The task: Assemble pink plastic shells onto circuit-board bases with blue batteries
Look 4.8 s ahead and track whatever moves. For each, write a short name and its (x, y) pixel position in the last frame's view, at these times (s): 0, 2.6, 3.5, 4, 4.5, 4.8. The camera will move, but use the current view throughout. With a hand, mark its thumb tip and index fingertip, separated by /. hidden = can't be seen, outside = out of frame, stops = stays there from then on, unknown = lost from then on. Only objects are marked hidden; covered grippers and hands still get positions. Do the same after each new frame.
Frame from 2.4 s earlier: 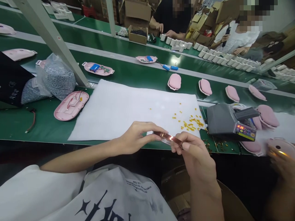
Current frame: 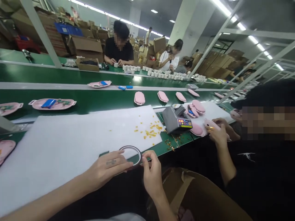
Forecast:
amber tape roll: (130, 156) (192, 100) (184, 102) (179, 106) (180, 101) (179, 105)
white plastic ring: hidden (140, 118) (146, 124) stops
left hand: (122, 169)/(132, 167) (148, 106)/(152, 104) (183, 99)/(182, 101) (175, 102)/(177, 104) (178, 98)/(180, 98) (177, 101)/(179, 103)
right hand: (145, 156)/(143, 159) (196, 92)/(192, 97) (196, 110)/(190, 111) (190, 115)/(186, 116) (189, 112)/(187, 113) (186, 114)/(186, 116)

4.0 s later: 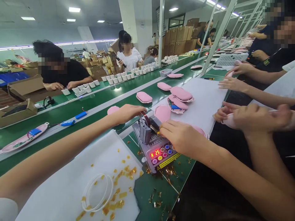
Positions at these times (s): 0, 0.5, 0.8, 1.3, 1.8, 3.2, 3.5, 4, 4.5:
amber tape roll: (147, 120) (144, 111) (147, 116) (143, 111) (144, 119) (150, 120) (150, 119) (147, 116) (150, 120)
left hand: (141, 114)/(146, 114) (141, 106)/(145, 104) (143, 110)/(149, 110) (140, 105)/(145, 104) (137, 112)/(144, 113) (144, 113)/(150, 114) (144, 113)/(150, 114) (145, 114)/(149, 113) (143, 114)/(147, 114)
right hand: (168, 133)/(162, 138) (164, 125)/(162, 129) (162, 130)/(163, 135) (160, 127)/(161, 132) (162, 133)/(161, 139) (163, 140)/(163, 142) (164, 144)/(163, 144) (161, 133)/(142, 130) (173, 139)/(155, 134)

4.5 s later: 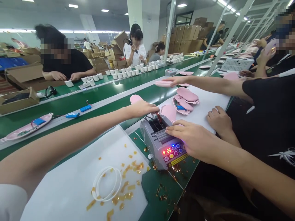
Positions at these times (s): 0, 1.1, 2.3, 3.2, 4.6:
white plastic ring: (107, 185) (117, 195) outside outside outside
white plastic ring: (109, 182) (116, 192) outside outside (160, 119)
left hand: (152, 112)/(155, 112) (147, 116)/(157, 116) (148, 117)/(158, 116) (147, 116)/(156, 117) (154, 114)/(155, 113)
right hand: (184, 139)/(165, 133) (118, 179)/(117, 183) outside outside (160, 125)/(153, 112)

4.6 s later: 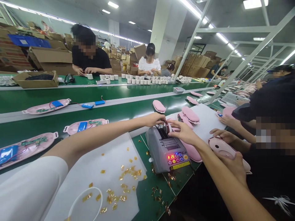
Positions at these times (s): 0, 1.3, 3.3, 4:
amber tape roll: (165, 128) (165, 129) hidden (171, 130)
gray electric tape dispenser: (167, 149) (167, 149) (175, 154) (174, 152)
right hand: (168, 134)/(164, 122) (186, 152)/(183, 145) (189, 156)/(185, 149) (189, 155)/(186, 149)

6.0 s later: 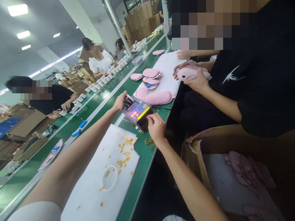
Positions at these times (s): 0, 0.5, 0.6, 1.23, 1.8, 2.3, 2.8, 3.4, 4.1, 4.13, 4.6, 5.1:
left hand: (127, 90)/(128, 98) (126, 91)/(128, 98) (126, 90)/(128, 98) (120, 95)/(126, 97) (125, 100)/(129, 98) (122, 103)/(125, 96) (121, 104)/(126, 100) (127, 103)/(128, 100) stops
right hand: (147, 119)/(143, 121) (132, 155)/(127, 156) (127, 156)/(127, 158) (126, 158)/(120, 154) (128, 152)/(127, 153) (142, 119)/(149, 120) (129, 97)/(134, 98) (123, 101)/(127, 101) stops

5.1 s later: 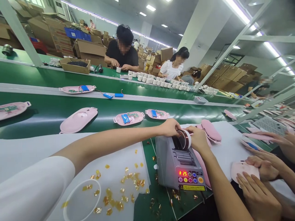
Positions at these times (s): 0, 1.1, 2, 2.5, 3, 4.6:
pink base with circuit board and blue battery: (158, 114) (158, 114) (165, 114) (142, 109) (50, 172) (50, 172)
pink base with circuit board and blue battery: (129, 118) (129, 118) (129, 118) (129, 118) (139, 118) (30, 151)
pink plastic shell: (79, 120) (79, 120) (79, 120) (79, 120) (79, 120) (112, 123)
left hand: (178, 137)/(182, 134) (175, 135)/(182, 134) (167, 123)/(166, 109) (131, 123)/(133, 106) (139, 131)/(140, 116) (126, 118)/(118, 109)
right hand: (179, 132)/(182, 135) (178, 131)/(181, 135) (177, 131)/(176, 134) (182, 139)/(179, 136) (174, 136)/(174, 132) (217, 198)/(198, 192)

